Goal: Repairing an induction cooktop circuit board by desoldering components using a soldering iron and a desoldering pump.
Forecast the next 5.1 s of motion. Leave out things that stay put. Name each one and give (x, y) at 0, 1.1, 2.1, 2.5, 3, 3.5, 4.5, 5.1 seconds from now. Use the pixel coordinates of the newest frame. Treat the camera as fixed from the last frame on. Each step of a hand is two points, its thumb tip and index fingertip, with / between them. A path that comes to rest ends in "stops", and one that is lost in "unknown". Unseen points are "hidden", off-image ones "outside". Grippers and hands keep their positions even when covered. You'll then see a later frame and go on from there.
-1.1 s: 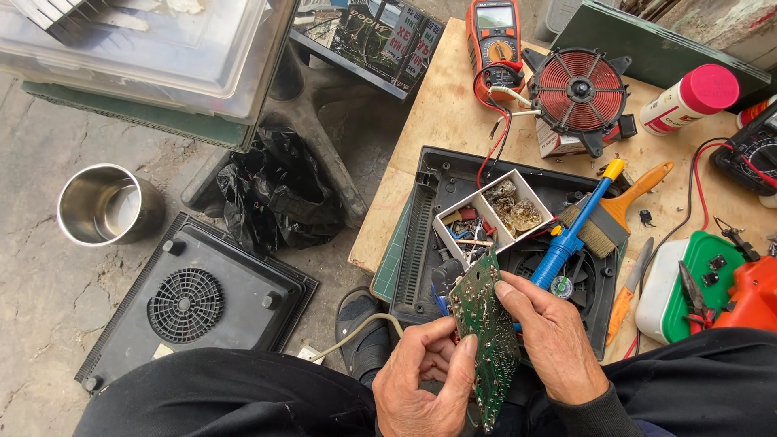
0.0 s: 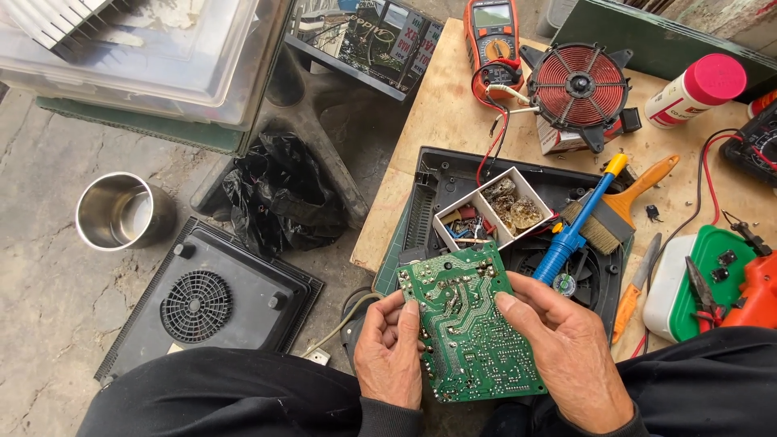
green circuit board: (471, 323) (466, 330) (443, 346) (447, 345) (459, 325) (480, 337) (460, 302) (435, 297)
left hand: (412, 306)/(408, 295) (410, 306)/(405, 291) (413, 306)/(418, 293) (411, 307)/(414, 292) (407, 308)/(396, 282) (473, 362)/(466, 323) (416, 297)/(418, 273) (449, 344)/(432, 320)
right hand: (502, 298)/(494, 277) (497, 308)/(482, 288) (461, 338)/(451, 300) (469, 330)/(458, 300) (508, 302)/(502, 284) (499, 297)/(490, 277) (516, 283)/(504, 272) (500, 298)/(488, 287)

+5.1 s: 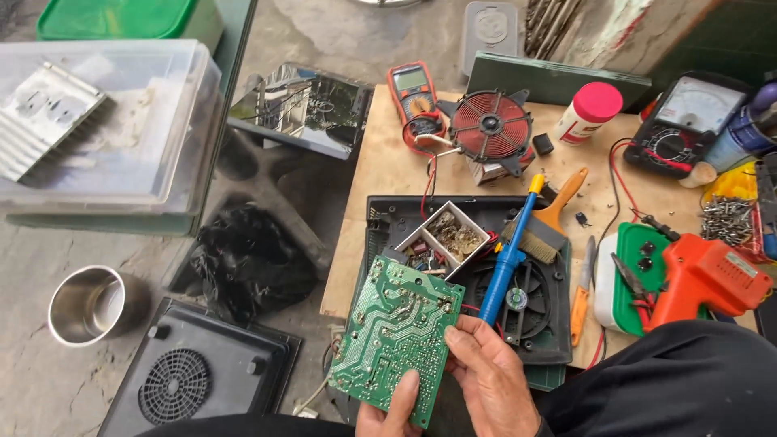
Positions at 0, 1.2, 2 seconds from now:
green circuit board: (396, 340) (404, 353) (408, 355)

